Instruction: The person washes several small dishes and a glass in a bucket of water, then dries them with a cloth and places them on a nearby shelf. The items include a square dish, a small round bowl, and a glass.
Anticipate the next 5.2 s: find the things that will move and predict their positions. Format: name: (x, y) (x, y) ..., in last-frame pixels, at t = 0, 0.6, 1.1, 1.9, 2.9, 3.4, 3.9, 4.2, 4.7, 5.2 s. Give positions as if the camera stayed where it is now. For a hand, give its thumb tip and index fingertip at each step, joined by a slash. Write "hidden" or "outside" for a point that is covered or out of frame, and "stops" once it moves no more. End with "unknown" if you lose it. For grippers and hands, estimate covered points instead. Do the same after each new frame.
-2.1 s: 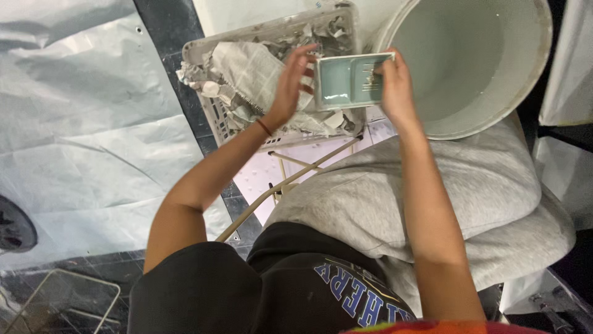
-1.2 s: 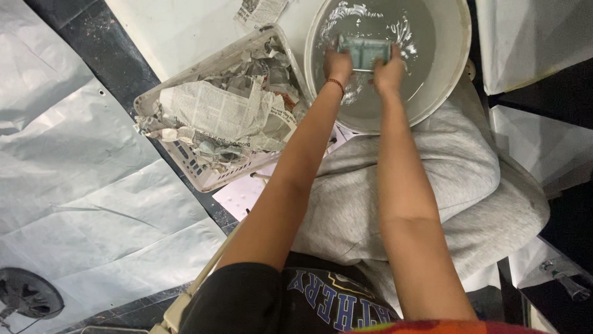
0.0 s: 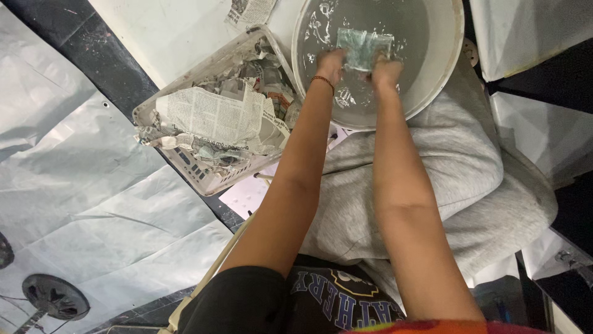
pale green rectangular divided dish: (363, 49) (362, 57) (379, 57) (358, 67) (365, 56) (359, 62) (343, 44) (346, 43) (351, 47) (354, 37)
left hand: (341, 41)/(344, 57) (337, 54)/(335, 36) (358, 69)/(357, 58) (351, 53)/(337, 38) (362, 68)/(350, 61) (369, 49)/(358, 53) (335, 23)/(329, 46) (337, 26)/(310, 41) (339, 33)/(320, 33) (341, 28)/(342, 27)
right hand: (380, 51)/(374, 55) (377, 56)/(381, 53) (394, 43)/(405, 39) (375, 50)/(371, 64) (369, 52)/(380, 51) (371, 64)/(358, 67) (379, 33)/(350, 45) (363, 35)/(369, 36) (376, 40)/(372, 47) (380, 29)/(383, 31)

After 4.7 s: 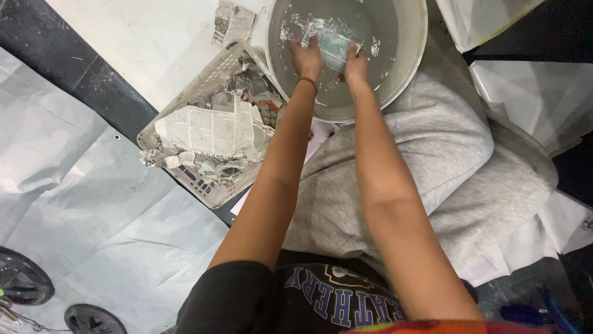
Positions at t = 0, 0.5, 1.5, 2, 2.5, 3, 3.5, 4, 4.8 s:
pale green rectangular divided dish: (331, 46) (328, 37) (354, 47) (351, 27) (362, 37) hidden hidden hidden hidden
maroon cloth: hidden hidden hidden hidden outside (343, 71) (352, 94) (352, 166) outside
left hand: (315, 35)/(300, 39) (315, 31)/(318, 29) (341, 54)/(343, 29) (346, 29)/(350, 24) (369, 46)/(357, 35) (346, 101)/(345, 80) (315, 116)/(326, 100) (333, 161)/(334, 125) outside/(398, 332)
right hand: (352, 34)/(352, 42) (349, 24)/(355, 25) (367, 48)/(367, 31) unknown

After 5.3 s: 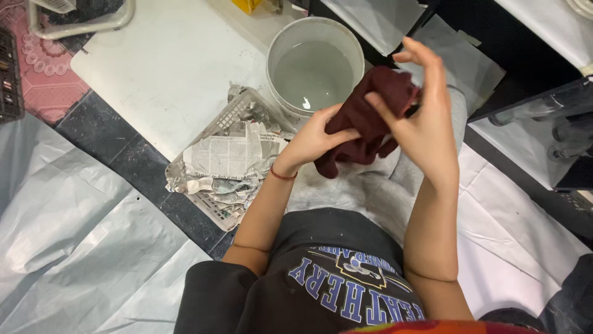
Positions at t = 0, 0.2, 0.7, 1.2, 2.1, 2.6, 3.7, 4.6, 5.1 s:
pale green rectangular divided dish: hidden hidden (385, 79) (387, 92) (368, 85) (387, 108) (409, 121) (394, 131) (406, 109)
maroon cloth: (368, 119) (363, 124) (361, 100) (363, 128) (356, 122) (351, 112) (359, 122) (359, 109) (375, 135)
left hand: (358, 135)/(362, 109) (364, 137)/(364, 114) (373, 124)/(367, 98) (366, 126)/(372, 118) (370, 117)/(370, 110) (364, 113)/(361, 83) (362, 114)/(367, 104) (368, 100)/(374, 82) (376, 121)/(386, 114)
right hand: (371, 95)/(405, 47) (363, 98)/(388, 64) (376, 129)/(403, 96) (403, 137)/(413, 97) (401, 131)/(399, 105) (420, 132)/(410, 115) (436, 131)/(439, 119) (419, 133)/(414, 122) (433, 136)/(438, 121)

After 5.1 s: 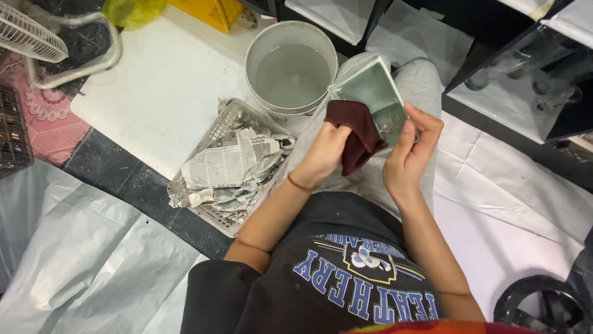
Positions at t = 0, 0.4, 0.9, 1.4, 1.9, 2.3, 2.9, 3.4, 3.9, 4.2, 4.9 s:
pale green rectangular divided dish: (375, 102) (357, 115) (377, 95) (366, 77) (390, 67) (355, 81) (317, 101) (291, 88) (280, 103) (301, 88) (278, 94)
maroon cloth: (356, 133) (335, 115) (329, 125) (391, 114) (416, 121) (380, 118) (331, 130) (316, 99) (327, 81) (332, 78) (309, 89)
left hand: (353, 119)/(362, 111) (341, 102)/(340, 91) (354, 143)/(358, 132) (374, 135)/(376, 132) (425, 94)/(423, 79) (319, 74)/(387, 71) (294, 96)/(343, 84) (282, 96)/(310, 67) (234, 94)/(270, 50) (277, 71)/(291, 68) (251, 85)/(262, 75)
right hand: (407, 123)/(408, 107) (384, 136)/(387, 122) (406, 116)/(405, 99) (388, 126)/(393, 110) (391, 118)/(411, 98) (382, 119)/(391, 92) (329, 145)/(333, 114) (328, 115)/(314, 87) (334, 96)/(332, 56) (321, 89)/(328, 67) (299, 102)/(306, 78)

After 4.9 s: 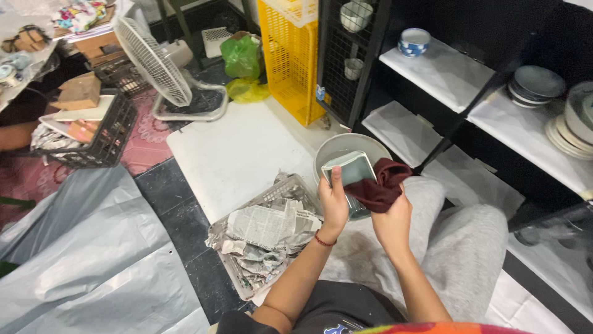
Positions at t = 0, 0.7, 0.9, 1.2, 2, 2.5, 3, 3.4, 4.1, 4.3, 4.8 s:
pale green rectangular divided dish: (352, 181) (348, 175) (324, 180) (335, 179) (313, 195) (302, 185) (380, 187) (498, 206) (535, 125) (529, 124) (543, 121)
maroon cloth: (380, 186) (377, 191) (362, 195) (364, 188) (320, 154) (323, 214) (388, 232) (483, 255) (532, 160) (526, 152) (536, 187)
left hand: (336, 167)/(343, 164) (341, 167)/(336, 163) (303, 168)/(314, 166) (311, 168)/(314, 166) (288, 173)/(317, 164) (272, 174)/(302, 154) (354, 166)/(380, 151) (473, 198)/(483, 200) (515, 146)/(513, 150) (512, 146)/(506, 152) (519, 161)/(519, 155)
right hand: (369, 192)/(380, 178) (367, 200)/(374, 187) (351, 202)/(355, 191) (349, 198)/(364, 176) (307, 167)/(316, 136) (314, 209)/(320, 185) (397, 225)/(399, 209) (482, 245)/(501, 242) (543, 166)/(547, 147) (546, 160)/(545, 139) (530, 176)/(575, 163)

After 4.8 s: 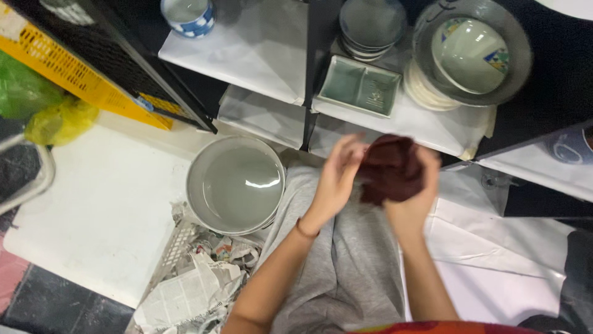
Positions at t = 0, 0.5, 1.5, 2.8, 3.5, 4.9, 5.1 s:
maroon cloth: (391, 169) (275, 211) (272, 110) (268, 167) hidden hidden hidden
large crumpled newspaper sheet: (181, 297) (181, 297) (181, 297) (181, 297) outside outside outside
left hand: (362, 150)/(363, 132) (263, 202)/(260, 192) (273, 145)/(270, 129) (220, 256)/(214, 244) (247, 303)/(240, 288) (236, 266)/(226, 260) (233, 270)/(235, 274)
right hand: (377, 170)/(413, 143) (284, 235)/(283, 201) (279, 91)/(262, 67) (232, 247)/(230, 237) (224, 274)/(216, 264) (229, 246)/(218, 243) (227, 250)/(216, 248)

